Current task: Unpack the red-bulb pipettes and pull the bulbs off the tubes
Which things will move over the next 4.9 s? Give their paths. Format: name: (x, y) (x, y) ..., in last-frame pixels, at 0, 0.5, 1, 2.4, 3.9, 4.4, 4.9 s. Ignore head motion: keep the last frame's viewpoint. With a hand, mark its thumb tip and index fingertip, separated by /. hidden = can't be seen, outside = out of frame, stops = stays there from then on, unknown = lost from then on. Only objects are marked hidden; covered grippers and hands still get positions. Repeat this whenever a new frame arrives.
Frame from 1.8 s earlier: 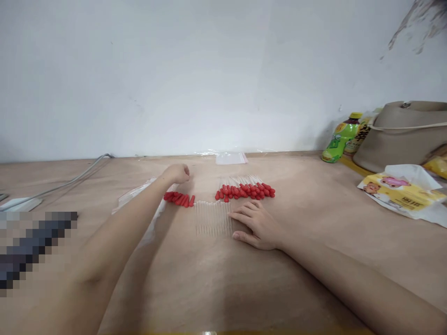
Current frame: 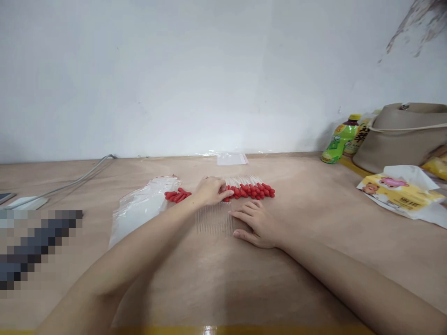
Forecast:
red rubber pipette bulb: hidden (209, 188) (221, 218) (225, 235) hidden hidden hidden
clear glass pipette tube: hidden (216, 178) (233, 212) (230, 234) (229, 231) (230, 232) (232, 227)
left hand: (233, 193)/(223, 193) (206, 191)/(206, 197) (216, 221)/(213, 222) (225, 234)/(226, 236) (225, 230)/(224, 233) (226, 231)/(225, 233) (230, 231)/(230, 223)
right hand: (235, 234)/(230, 216) (239, 222)/(234, 209) (239, 221)/(234, 203) (234, 238)/(230, 236) (231, 234)/(229, 231) (240, 232)/(232, 230) (236, 230)/(231, 228)

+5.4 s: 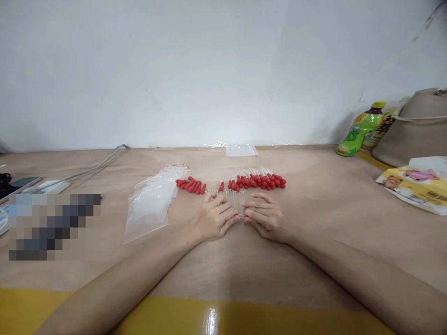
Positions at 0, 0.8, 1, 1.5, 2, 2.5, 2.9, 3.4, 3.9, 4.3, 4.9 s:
red rubber pipette bulb: hidden (206, 186) (188, 169) (181, 177) hidden hidden hidden hidden hidden hidden hidden
clear glass pipette tube: (242, 216) (253, 195) (251, 196) hidden hidden hidden hidden hidden hidden hidden hidden
red rubber pipette bulb: (221, 187) (221, 187) (221, 187) (221, 187) (221, 187) (220, 182) (219, 178) (220, 197) (227, 204) (231, 209) (230, 211)
clear glass pipette tube: (223, 176) (223, 176) (223, 176) (223, 176) (223, 176) (225, 170) (226, 166) (240, 194) (239, 204) (238, 208) (238, 215)
left hand: (238, 216)/(234, 216) (205, 187)/(209, 185) (189, 171)/(191, 164) (190, 177)/(185, 175) (189, 173)/(186, 176) (227, 183)/(218, 186) (220, 181)/(216, 183) (220, 199)/(223, 195) (227, 207)/(230, 202) (233, 212)/(238, 207) (233, 217)/(235, 216)
right hand: (248, 219)/(244, 219) (261, 200)/(255, 196) (260, 201)/(254, 199) (244, 208)/(245, 203) (245, 207)/(242, 198) (249, 204)/(245, 193) (250, 203)/(247, 192) (261, 190)/(255, 183) (245, 209)/(240, 204) (243, 211)/(237, 207) (245, 219)/(239, 218)

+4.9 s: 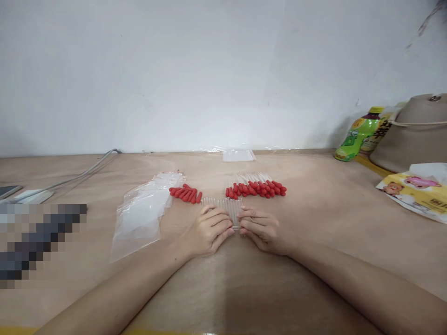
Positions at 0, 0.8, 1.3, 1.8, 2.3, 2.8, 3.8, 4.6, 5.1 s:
red rubber pipette bulb: (228, 223) (226, 226) (184, 187) hidden hidden hidden hidden hidden hidden
clear glass pipette tube: (237, 228) (240, 226) (253, 201) hidden hidden hidden hidden hidden hidden
red rubber pipette bulb: hidden hidden hidden hidden hidden hidden (219, 209) (230, 225) (229, 228)
clear glass pipette tube: hidden hidden hidden hidden hidden hidden (238, 199) (238, 224) (238, 230)
left hand: (232, 230)/(234, 229) (225, 226)/(227, 228) (186, 186)/(192, 178) (200, 195)/(202, 195) (200, 199)/(200, 194) (234, 197)/(224, 194) (213, 213)/(214, 212) (232, 228)/(236, 222) (233, 232)/(235, 230)
right hand: (244, 232)/(238, 231) (255, 227)/(245, 223) (260, 206)/(255, 203) (253, 211)/(250, 210) (245, 222)/(246, 212) (246, 219)/(245, 203) (253, 210)/(251, 192) (241, 229)/(238, 223) (242, 233)/(240, 233)

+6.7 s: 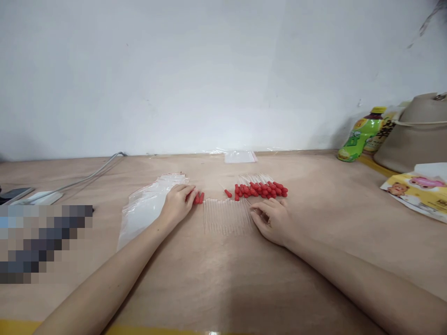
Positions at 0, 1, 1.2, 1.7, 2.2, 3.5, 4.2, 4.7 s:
red rubber pipette bulb: (228, 194) (229, 194) (222, 196) (224, 205) (227, 219) hidden hidden hidden
clear glass pipette tube: hidden hidden hidden (221, 174) (240, 220) (242, 232) (259, 204) hidden
left hand: (196, 190)/(198, 192) (227, 189)/(220, 190) (223, 185)/(213, 189) (221, 183)/(216, 186) (228, 222)/(227, 218) (234, 233)/(237, 232) (187, 186)/(188, 181) (194, 188)/(192, 189)
right hand: (255, 212)/(252, 212) (255, 207)/(252, 207) (254, 210)/(250, 208) (255, 210)/(251, 206) (248, 228)/(243, 210) (252, 234)/(244, 232) (266, 208)/(260, 206) (255, 216)/(254, 213)

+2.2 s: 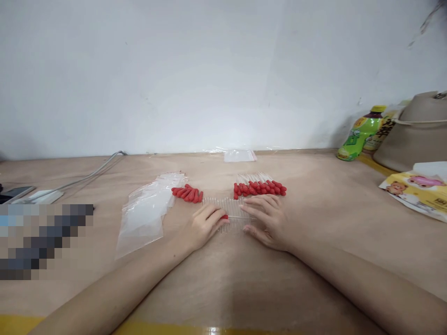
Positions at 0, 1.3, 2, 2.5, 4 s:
clear glass pipette tube: (239, 219) (240, 230) (258, 203) hidden hidden
red rubber pipette bulb: hidden hidden (236, 196) (236, 196) (219, 206)
left hand: (227, 221)/(226, 217) (232, 231)/(236, 230) (186, 185)/(187, 180) (193, 187)/(191, 188) (218, 208)/(215, 209)
right hand: (246, 226)/(242, 209) (250, 232)/(242, 231) (265, 207)/(259, 204) (254, 215)/(252, 212) (251, 216)/(255, 188)

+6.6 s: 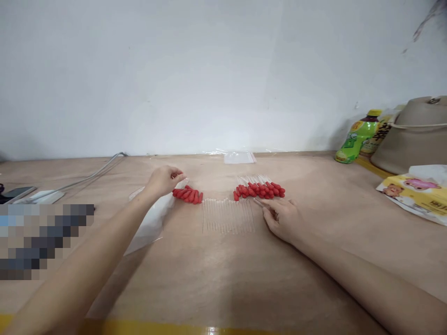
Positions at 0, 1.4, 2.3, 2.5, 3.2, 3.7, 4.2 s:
glass pipette with red bulb: hidden (233, 187) (232, 214) (233, 215) (237, 224) (236, 228) (236, 230)
left hand: (186, 177)/(185, 178) (235, 189)/(228, 196) (217, 216)/(218, 214) (221, 219)/(222, 212) (233, 227)/(238, 224) (232, 230)/(237, 229) (230, 231)/(234, 232)
right hand: (267, 207)/(261, 203) (263, 212)/(251, 206) (249, 216)/(244, 209) (248, 217)/(243, 213) (243, 228)/(237, 226) (245, 231)/(239, 231) (248, 233)/(241, 230)

